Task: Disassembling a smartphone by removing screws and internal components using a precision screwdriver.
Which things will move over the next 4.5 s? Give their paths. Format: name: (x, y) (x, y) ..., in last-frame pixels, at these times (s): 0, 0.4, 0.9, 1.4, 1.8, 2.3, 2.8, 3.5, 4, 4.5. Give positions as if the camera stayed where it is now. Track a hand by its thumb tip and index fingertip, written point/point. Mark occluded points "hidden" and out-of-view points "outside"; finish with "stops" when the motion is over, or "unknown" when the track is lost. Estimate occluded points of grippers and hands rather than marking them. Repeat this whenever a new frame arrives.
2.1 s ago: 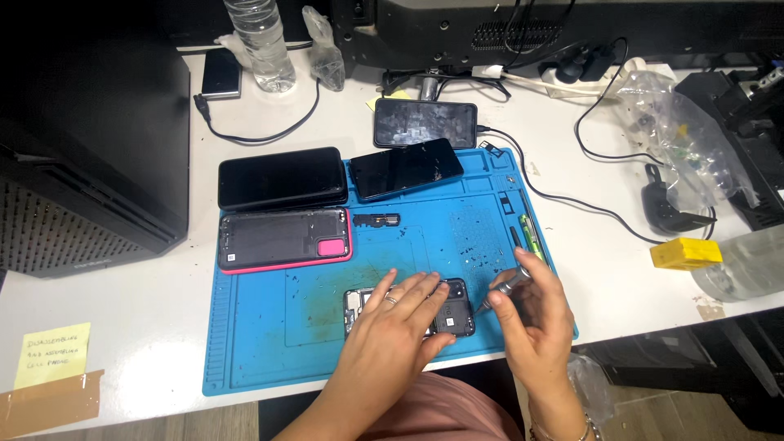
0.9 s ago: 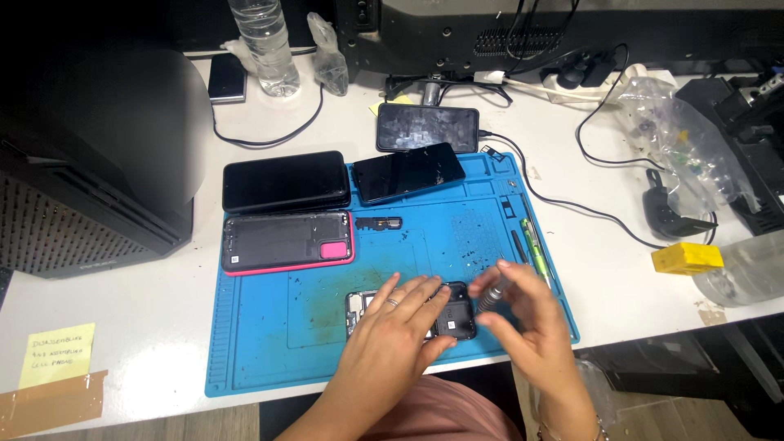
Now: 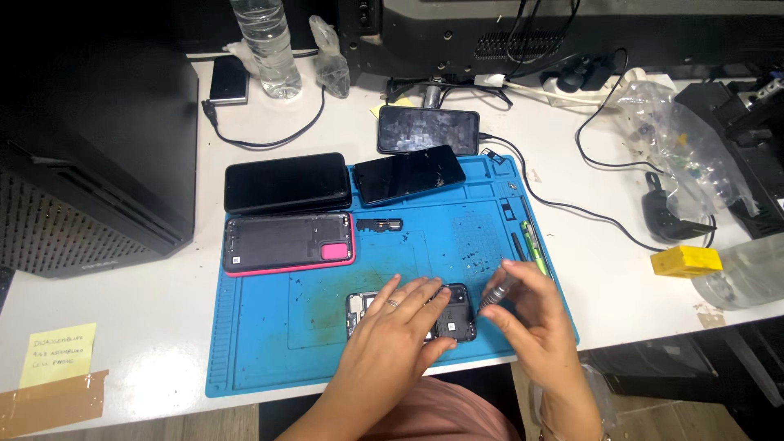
silver precision screwdriver: (495, 294) (493, 294) (489, 302) (492, 305) (492, 303) (497, 296) (498, 296) (509, 254) (513, 255) (527, 279)
left hand: (452, 344)/(449, 292) (453, 344)/(449, 292) (453, 344)/(449, 292) (452, 344)/(449, 292) (453, 344)/(449, 292) (453, 345)/(449, 293) (454, 344)/(450, 293) (455, 344)/(451, 293) (490, 335)/(468, 267) (465, 349)/(458, 287)
right hand: (487, 313)/(501, 266) (484, 314)/(498, 264) (494, 317)/(496, 274) (491, 322)/(495, 281) (484, 326)/(497, 277) (498, 312)/(512, 263) (499, 313)/(513, 264) (491, 265)/(531, 233) (496, 264)/(536, 235) (507, 292)/(559, 250)

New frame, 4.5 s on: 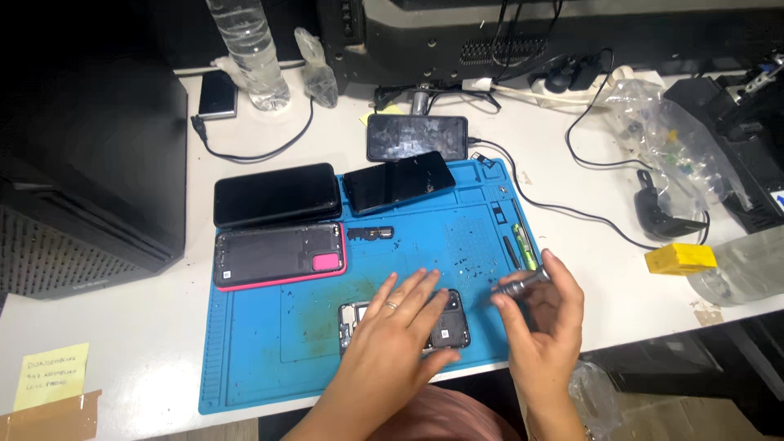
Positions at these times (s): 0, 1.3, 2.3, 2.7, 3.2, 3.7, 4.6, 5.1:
silver precision screwdriver: (516, 285) (491, 319) stops
left hand: (457, 357)/(448, 295) (443, 356)/(446, 312) stops
right hand: (496, 298)/(546, 254) (475, 333)/(496, 294) (492, 335)/(495, 295) (479, 339)/(493, 293) (483, 336)/(496, 292) (491, 335)/(499, 292) stops

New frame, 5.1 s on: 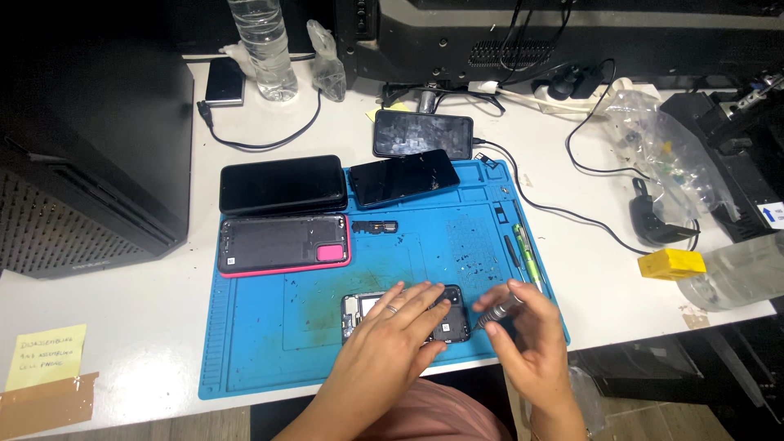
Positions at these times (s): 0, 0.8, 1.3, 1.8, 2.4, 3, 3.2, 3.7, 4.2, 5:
silver precision screwdriver: (497, 311) (503, 312) (501, 312) (507, 310) (507, 264) (530, 272) (519, 290) (490, 311) (499, 306) (458, 321)
left hand: (444, 347)/(448, 305) (444, 346)/(449, 305) (444, 345)/(449, 306) (444, 347)/(449, 306) (469, 343)/(455, 287) (479, 343)/(458, 274) (455, 347)/(449, 285) (440, 342)/(450, 298) (437, 345)/(451, 291) (427, 345)/(445, 305)
right hand: (490, 327)/(508, 287) (495, 328)/(520, 289) (492, 328)/(515, 290) (497, 325)/(527, 287) (491, 274)/(529, 247) (509, 281)/(561, 253) (503, 303)/(551, 267) (477, 328)/(518, 290) (485, 323)/(528, 283) (459, 339)/(472, 297)

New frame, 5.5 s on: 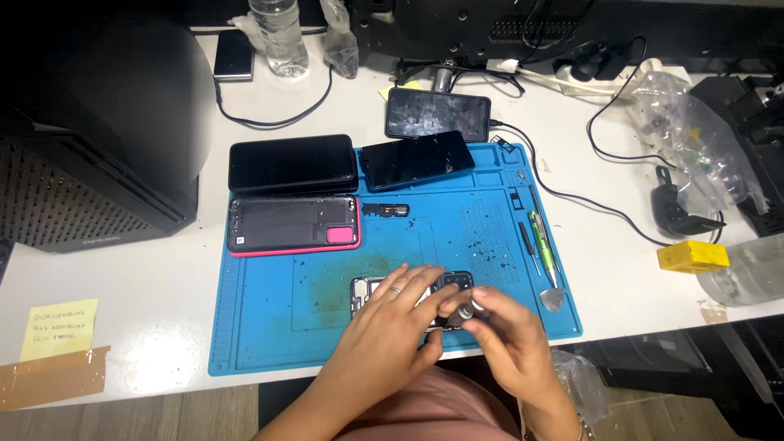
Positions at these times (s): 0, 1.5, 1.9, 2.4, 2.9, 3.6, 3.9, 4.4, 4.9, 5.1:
left hand: (436, 326)/(456, 287) (435, 331)/(456, 287) (432, 331)/(455, 289) (432, 332)/(455, 290) (434, 331)/(455, 289) (433, 330)/(454, 289) (434, 330)/(455, 288) (435, 327)/(455, 287) (432, 332)/(450, 254) (433, 331)/(458, 262)
right hand: (471, 327)/(476, 294) (460, 336)/(482, 285) (485, 310)/(483, 286) (487, 309)/(482, 284) (480, 314)/(488, 282) (467, 322)/(490, 283) (469, 324)/(495, 288) (482, 320)/(477, 306) (480, 322)/(491, 299) (464, 323)/(491, 291)

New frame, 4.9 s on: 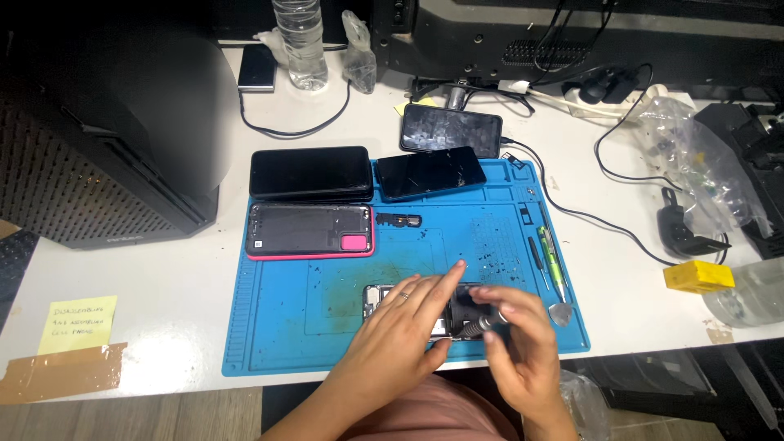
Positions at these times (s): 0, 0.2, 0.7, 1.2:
silver precision screwdriver: (479, 326) (482, 316) (537, 311) (538, 312)
left hand: (443, 341)/(463, 265) (444, 340)/(471, 273) (458, 311)/(470, 255) (449, 295)/(473, 271)
right hand: (491, 332)/(504, 309) (475, 333)/(504, 302) (522, 321)/(581, 300) (524, 320)/(585, 300)

